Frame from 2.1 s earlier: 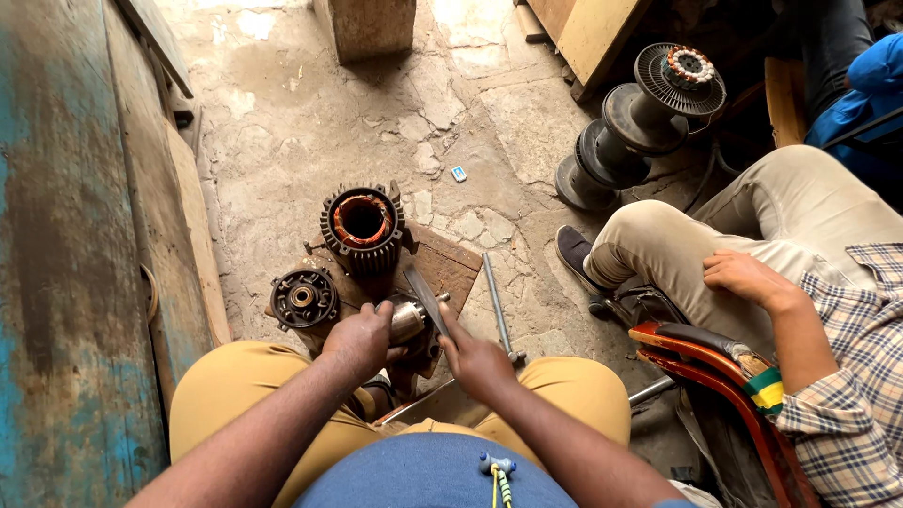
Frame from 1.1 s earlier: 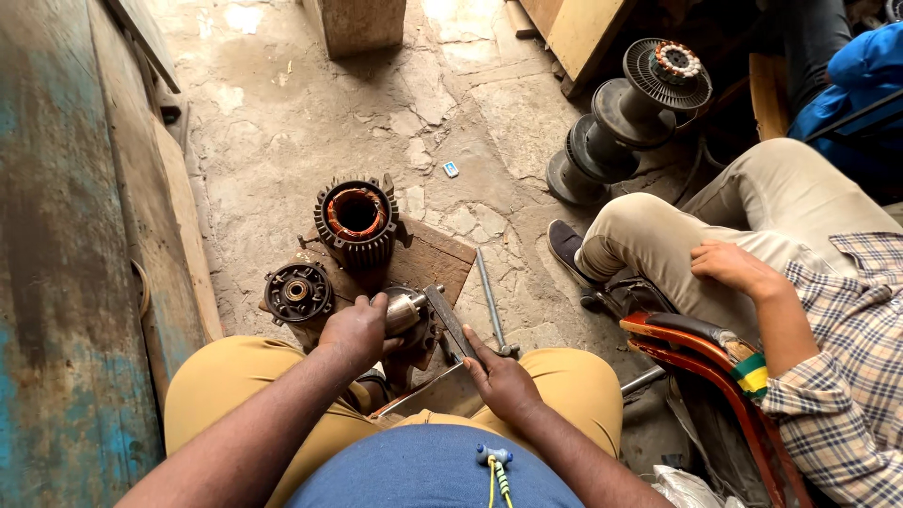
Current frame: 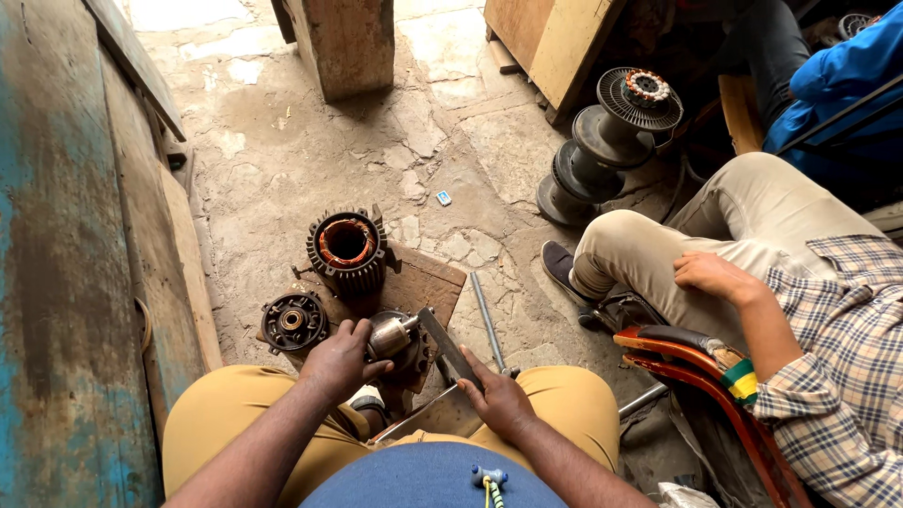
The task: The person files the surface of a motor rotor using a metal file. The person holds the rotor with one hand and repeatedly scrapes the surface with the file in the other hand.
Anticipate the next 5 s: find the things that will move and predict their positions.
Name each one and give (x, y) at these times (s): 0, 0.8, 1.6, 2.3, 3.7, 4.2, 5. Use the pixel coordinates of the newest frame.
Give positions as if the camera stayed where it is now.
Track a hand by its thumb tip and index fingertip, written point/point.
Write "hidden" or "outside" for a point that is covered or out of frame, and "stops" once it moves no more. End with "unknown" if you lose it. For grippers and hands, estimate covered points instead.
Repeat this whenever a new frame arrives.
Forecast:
silver motor rotor with shaft: (387, 337) (392, 338) (399, 342) (410, 333) (385, 337) stops
flat metal file: (447, 347) (452, 356) (460, 365) (489, 353) (416, 335) (411, 328) (402, 304)
left hand: (393, 367)/(367, 324) (402, 369)/(366, 335) (394, 373)/(378, 331) (407, 365)/(387, 329) (391, 370)/(366, 331) stops
right hand: (458, 384)/(463, 343) (469, 387)/(466, 355) (468, 398)/(473, 362) (494, 390)/(504, 355) (437, 379)/(431, 339) (431, 374)/(426, 335) (418, 339)/(415, 304)

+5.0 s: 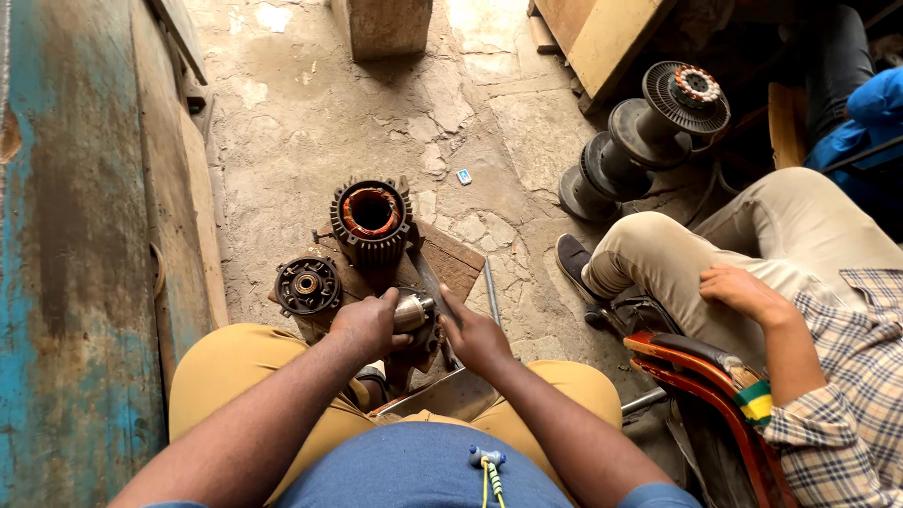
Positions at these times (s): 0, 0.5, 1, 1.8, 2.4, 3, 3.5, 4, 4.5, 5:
flat metal file: (430, 284) (458, 329) (430, 299) (453, 342) (453, 338) (448, 336) (449, 321) (443, 290) (436, 285) (433, 277)
right hand: (443, 320)/(443, 285) (468, 374)/(472, 335) (446, 341)/(444, 301) (471, 391)/(471, 352) (467, 383)/(469, 344) (466, 383)/(464, 342) (462, 366)/(462, 327) (454, 328)/(454, 293) (450, 329)/(451, 295) (445, 324)/(447, 292)

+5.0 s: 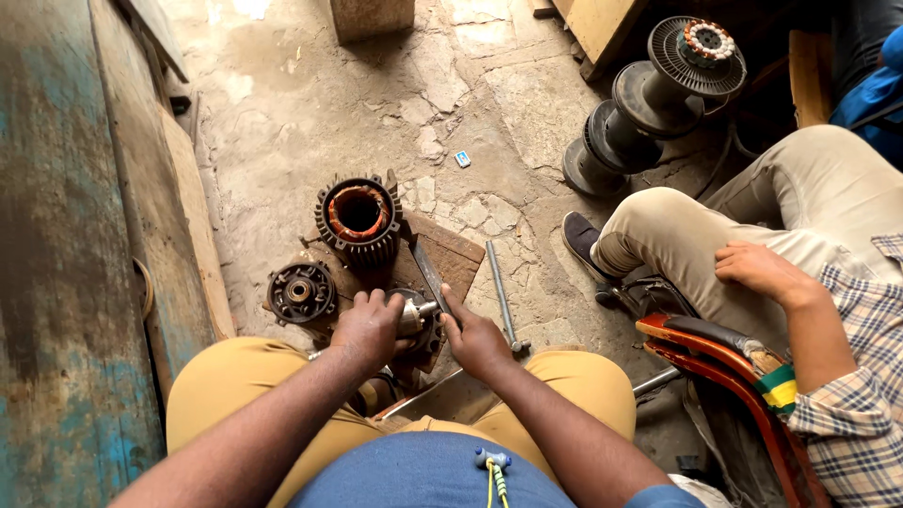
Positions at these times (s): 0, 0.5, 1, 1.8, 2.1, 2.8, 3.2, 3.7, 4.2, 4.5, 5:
flat metal file: (430, 275) (438, 277) (461, 318) (443, 296) (446, 316) (437, 293) (438, 287) (435, 301) (436, 308) (439, 274) (442, 278)
left hand: (407, 349)/(393, 306) (406, 347)/(390, 304) (416, 344)/(391, 307) (409, 350)/(387, 308) (411, 346)/(391, 306) (410, 342)/(389, 301) (409, 345)/(388, 296) (406, 351)/(398, 275) (405, 351)/(394, 278) stops
right hand: (444, 322)/(445, 289) (448, 317)/(451, 283) (469, 363)/(474, 324) (455, 335)/(457, 299) (459, 353)/(459, 318) (452, 335)/(454, 302) (449, 326)/(453, 293) (447, 341)/(450, 307) (448, 348)/(451, 313) (445, 314)/(451, 281) (448, 318)/(455, 283)

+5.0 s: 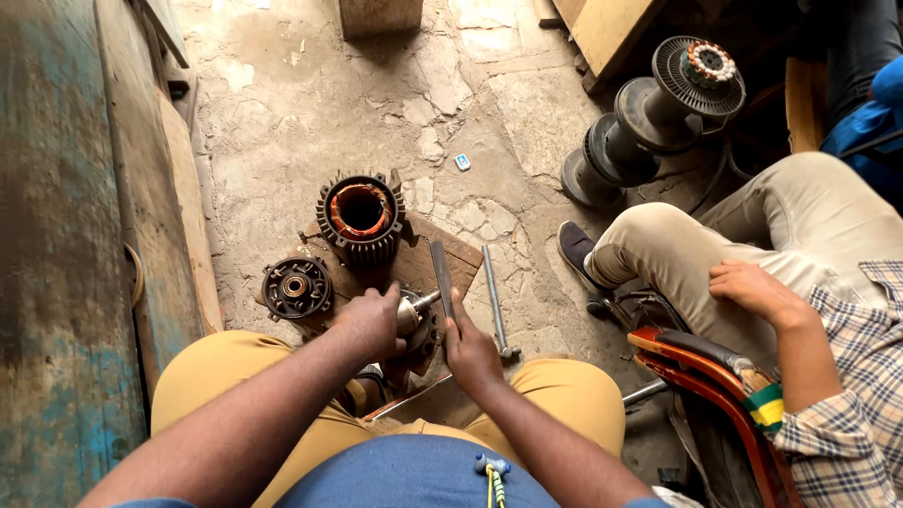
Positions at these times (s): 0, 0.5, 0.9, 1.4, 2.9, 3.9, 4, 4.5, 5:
flat metal file: (443, 281) (463, 306) (484, 326) (476, 330) (446, 302) (445, 298) (456, 321) (450, 307) (474, 352)
left hand: (401, 349)/(391, 280) (402, 348)/(388, 286) (401, 341)/(393, 282) (419, 341)/(396, 295) (409, 355)/(399, 306) (421, 352)/(399, 302) (422, 354)/(397, 304) (421, 344)/(393, 295) (422, 342)/(397, 284)
right hand: (448, 321)/(456, 287) (469, 341)/(483, 307) (487, 368)/(496, 342) (480, 369)/(490, 339) (451, 349)/(457, 308) (453, 343)/(456, 304) (460, 367)/(463, 325) (457, 352)/(459, 313) (477, 397)/(482, 345)

